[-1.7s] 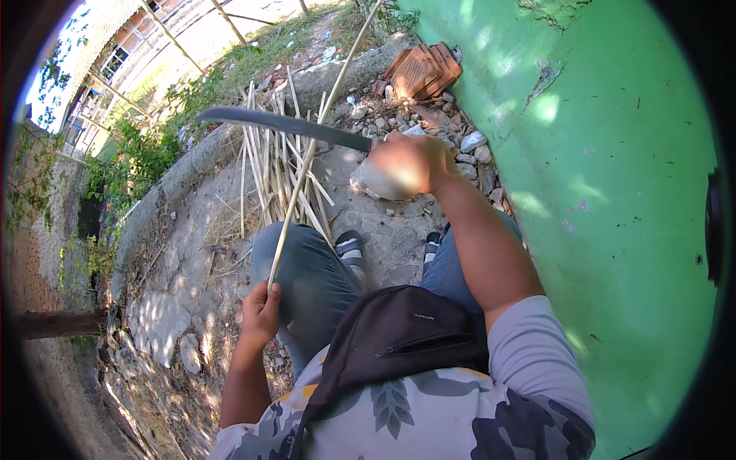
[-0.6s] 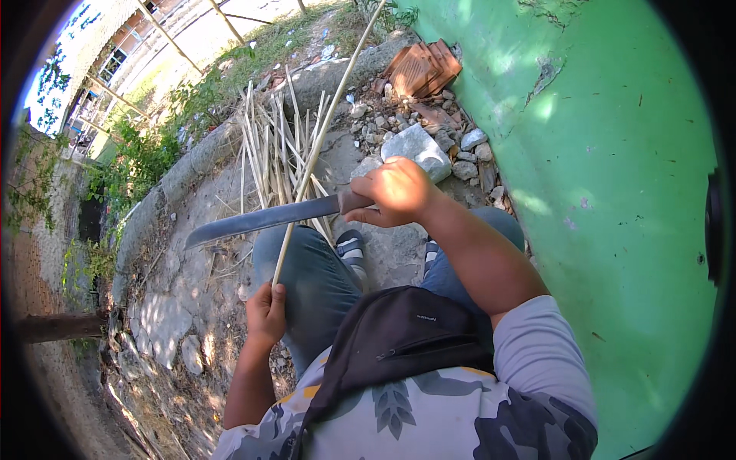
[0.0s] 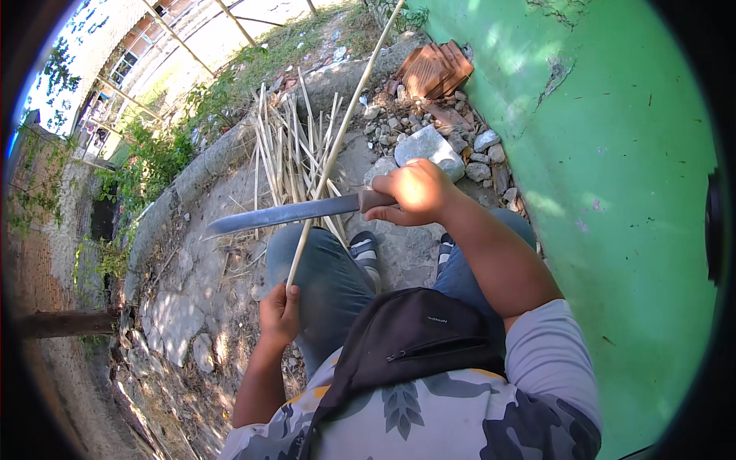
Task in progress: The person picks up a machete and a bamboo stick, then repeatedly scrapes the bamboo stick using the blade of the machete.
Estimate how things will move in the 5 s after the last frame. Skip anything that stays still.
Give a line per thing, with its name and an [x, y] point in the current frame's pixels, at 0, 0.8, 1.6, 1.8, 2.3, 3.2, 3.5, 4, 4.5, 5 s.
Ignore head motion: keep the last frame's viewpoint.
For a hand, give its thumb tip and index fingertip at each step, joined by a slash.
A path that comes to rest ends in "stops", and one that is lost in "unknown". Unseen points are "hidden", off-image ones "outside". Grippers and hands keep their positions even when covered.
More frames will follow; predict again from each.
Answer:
machete with brown handle: [305, 210] [306, 143] [297, 169] [300, 171] [306, 208] [319, 114] [308, 175] [302, 206] [293, 200] [299, 190]
long thin bamboo stick: [338, 140] [342, 136] [335, 141] [341, 142] [350, 141] [337, 124] [348, 127] [344, 127] [324, 128] [344, 132]
right hand: [371, 216]/[392, 195] [377, 175]/[399, 165] [375, 197]/[395, 180] [376, 195]/[397, 179] [370, 216]/[391, 193] [382, 166]/[402, 159] [377, 193]/[399, 178] [376, 212]/[399, 191] stops

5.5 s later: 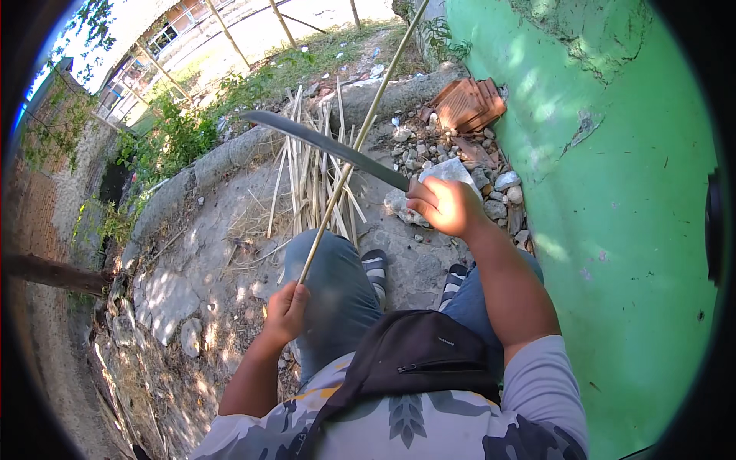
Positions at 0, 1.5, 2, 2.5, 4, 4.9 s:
machete with brown handle: [343, 152] [369, 113] [322, 199] [324, 219] [332, 207] [360, 137]
long thin bamboo stick: [361, 137] [376, 147] [376, 158] [366, 163] [373, 170] [375, 167]
right hand: [407, 206]/[425, 198] [414, 185]/[430, 179] [392, 227]/[411, 210] [388, 240]/[408, 220] [396, 235]/[415, 219] [407, 192]/[418, 183]

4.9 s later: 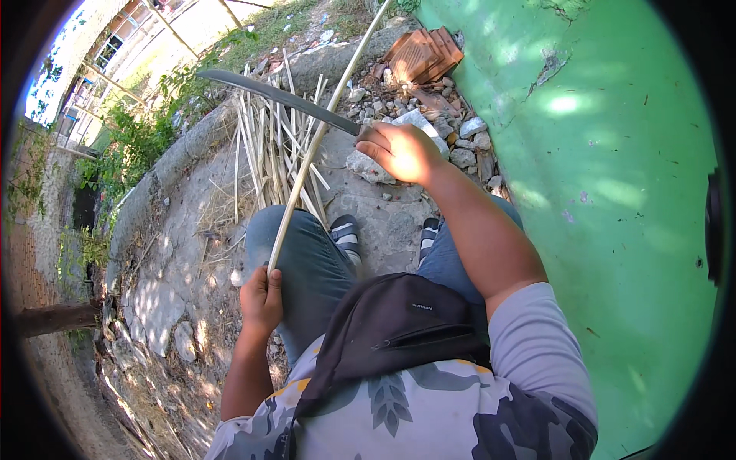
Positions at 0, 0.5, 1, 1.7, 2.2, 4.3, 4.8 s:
machete with brown handle: [297, 102] [291, 101] [284, 123] [281, 129] [307, 80] [286, 134] [293, 111]
long thin bamboo stick: [321, 131] [309, 131] [310, 129] [311, 105] [330, 107] [324, 104] [305, 79]
left hand: [276, 270]/[275, 280] [273, 272]/[275, 282] [274, 271]/[274, 280] [273, 270]/[275, 281] [276, 270]/[277, 279] [264, 270]/[259, 273] [253, 253]/[252, 254]
right hand: [356, 151]/[368, 140] [354, 153]/[371, 144] [359, 168]/[381, 155] [352, 169]/[372, 158] [372, 139]/[390, 136] [356, 165]/[381, 151] [367, 160]/[393, 146]

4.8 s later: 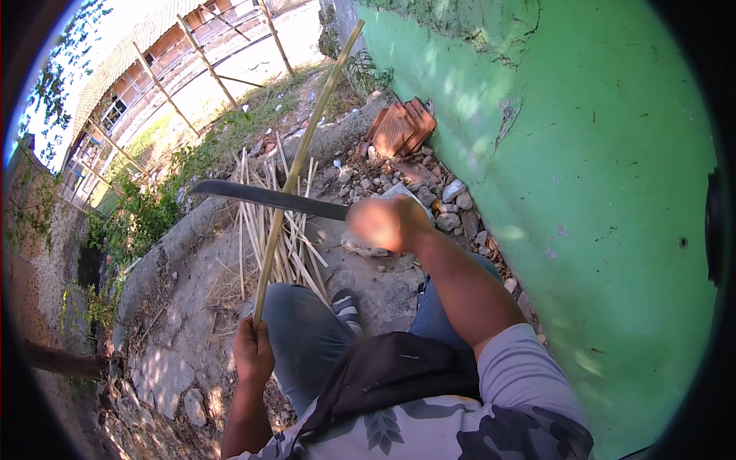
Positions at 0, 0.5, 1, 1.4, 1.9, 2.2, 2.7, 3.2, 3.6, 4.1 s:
machete with brown handle: [287, 201] [292, 196] [294, 188] [278, 250] [278, 253] [292, 193] [287, 193] [292, 175] [279, 231] [279, 245]
long thin bamboo stick: [296, 170] [299, 174] [315, 179] [325, 182] [322, 186] [321, 182] [321, 187] [321, 195] [317, 199] [311, 202]
left hand: [261, 323]/[261, 324] [262, 330]/[270, 332] [270, 325]/[277, 333] [273, 326]/[278, 334] [274, 324]/[279, 332] [275, 323]/[280, 331] [276, 324]/[281, 332] [276, 326]/[279, 330] [277, 326]/[279, 331] [267, 332]/[272, 339]
right hand: [353, 239]/[375, 224] [353, 235]/[371, 219] [352, 232]/[367, 222] [344, 257]/[357, 243] [342, 262]/[355, 244] [353, 230]/[365, 221] [348, 232]/[362, 222] [351, 222]/[370, 215] [346, 257]/[363, 240] [341, 259]/[358, 246]

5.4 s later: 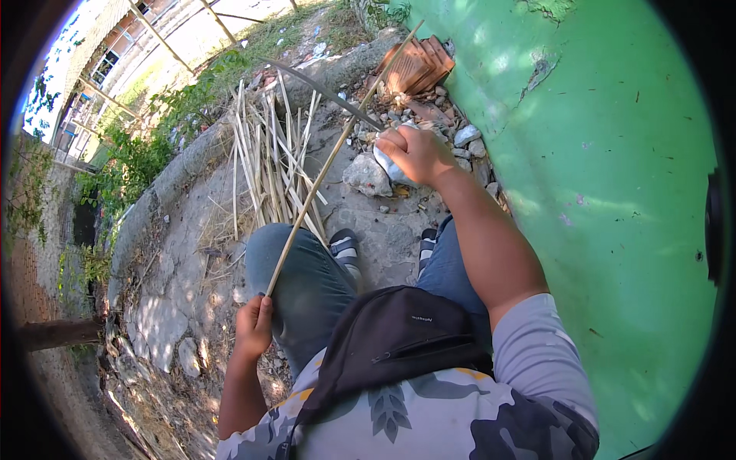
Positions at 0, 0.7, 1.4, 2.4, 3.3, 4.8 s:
machete with brown handle: [330, 94] [291, 180] [291, 153] [281, 181] [281, 199] [324, 106]
long thin bamboo stick: [335, 152] [309, 154] [312, 154] [317, 155] [322, 159] [320, 164]
left hand: [266, 297]/[270, 313] [257, 311]/[241, 290] [262, 307]/[250, 286] [262, 306]/[252, 283] [263, 308]/[251, 285] [270, 308]/[250, 287]
right hand: [381, 142]/[386, 141] [357, 192]/[375, 178] [373, 173]/[378, 162] [363, 195]/[365, 184] [363, 202]/[360, 191] [375, 169]/[370, 160]

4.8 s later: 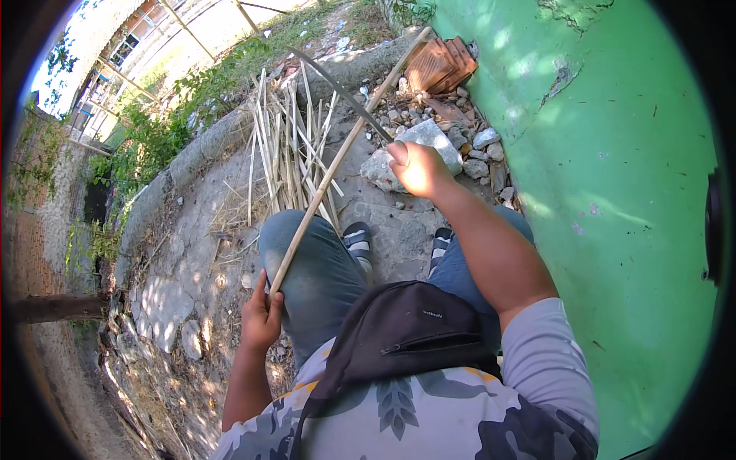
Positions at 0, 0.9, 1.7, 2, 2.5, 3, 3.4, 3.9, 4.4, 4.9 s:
machete with brown handle: [348, 98] [303, 142] [295, 188] [336, 98] [320, 135] [330, 116] [313, 141] [312, 142] [320, 129] [329, 113]
long thin bamboo stick: [340, 155] [329, 146] [309, 156] [322, 161] [328, 166] [336, 170] [326, 165] stops
left hand: [279, 295]/[261, 272] [271, 288]/[272, 302] [265, 325]/[269, 339] [265, 321]/[265, 335] [264, 320]/[264, 332] stops
right hand: [395, 163]/[391, 154] [377, 176]/[379, 164] [378, 193]/[377, 178] [403, 148]/[403, 138] [398, 170]/[394, 162] [400, 160]/[398, 152] [392, 169]/[392, 160] [392, 173]/[387, 164] [397, 168]/[398, 158] [396, 149]/[402, 145]

